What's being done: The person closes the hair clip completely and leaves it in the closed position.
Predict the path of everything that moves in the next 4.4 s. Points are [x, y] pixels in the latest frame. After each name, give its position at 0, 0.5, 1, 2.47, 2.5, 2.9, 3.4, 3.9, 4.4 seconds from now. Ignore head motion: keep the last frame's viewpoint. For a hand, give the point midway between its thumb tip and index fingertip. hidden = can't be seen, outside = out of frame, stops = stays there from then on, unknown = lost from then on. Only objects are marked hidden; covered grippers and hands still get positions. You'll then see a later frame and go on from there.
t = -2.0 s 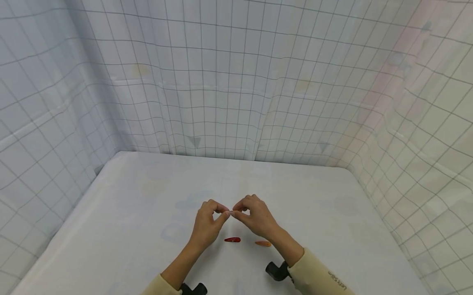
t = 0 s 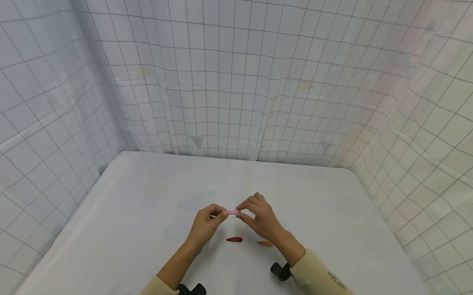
pink hair clip: [233, 212] [236, 215] [235, 220] hidden hidden hidden [237, 223] [237, 223] hidden
left hand: [221, 213] [213, 207] [207, 210] [194, 213] [194, 214] [184, 220] [181, 222] [181, 221] [188, 223]
right hand: [229, 213] [231, 216] [231, 220] [218, 225] [217, 226] [202, 236] [200, 239] [201, 239] [202, 230]

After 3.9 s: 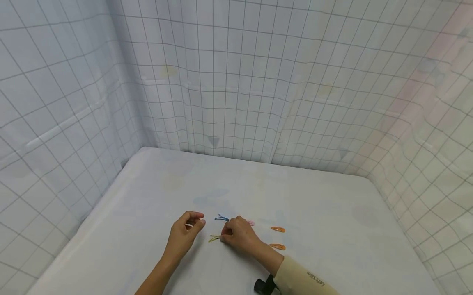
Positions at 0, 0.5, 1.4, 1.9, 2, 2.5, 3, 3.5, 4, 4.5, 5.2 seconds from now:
yellow hair clip: [216, 238] [218, 227] [218, 220] [216, 219] [217, 219] [218, 220] [218, 220] [220, 220] [220, 220] [219, 229] [220, 234]
left hand: [197, 217] [203, 219] [207, 219] [206, 219] [208, 219] [209, 219] [208, 220] [206, 221] [207, 217] [202, 211] [202, 211]
right hand: [214, 236] [217, 227] [216, 220] [211, 220] [211, 220] [213, 220] [212, 221] [215, 221] [215, 221] [216, 229] [216, 235]

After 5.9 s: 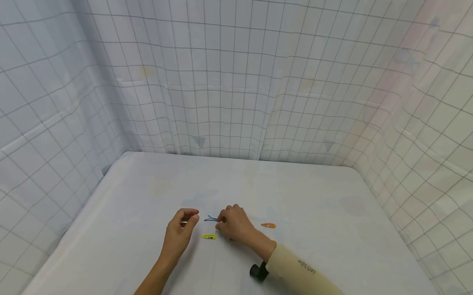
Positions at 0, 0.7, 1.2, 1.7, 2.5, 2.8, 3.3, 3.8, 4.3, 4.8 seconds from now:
blue hair clip: [211, 219] [211, 219] [213, 219] [213, 211] [211, 209] stops
left hand: [190, 213] [193, 211] [196, 211] [201, 209] [199, 209] [199, 209] [199, 210] [199, 212] [198, 212] [196, 212]
right hand: [210, 224] [209, 220] [210, 219] [210, 211] [207, 210] [204, 210] stops

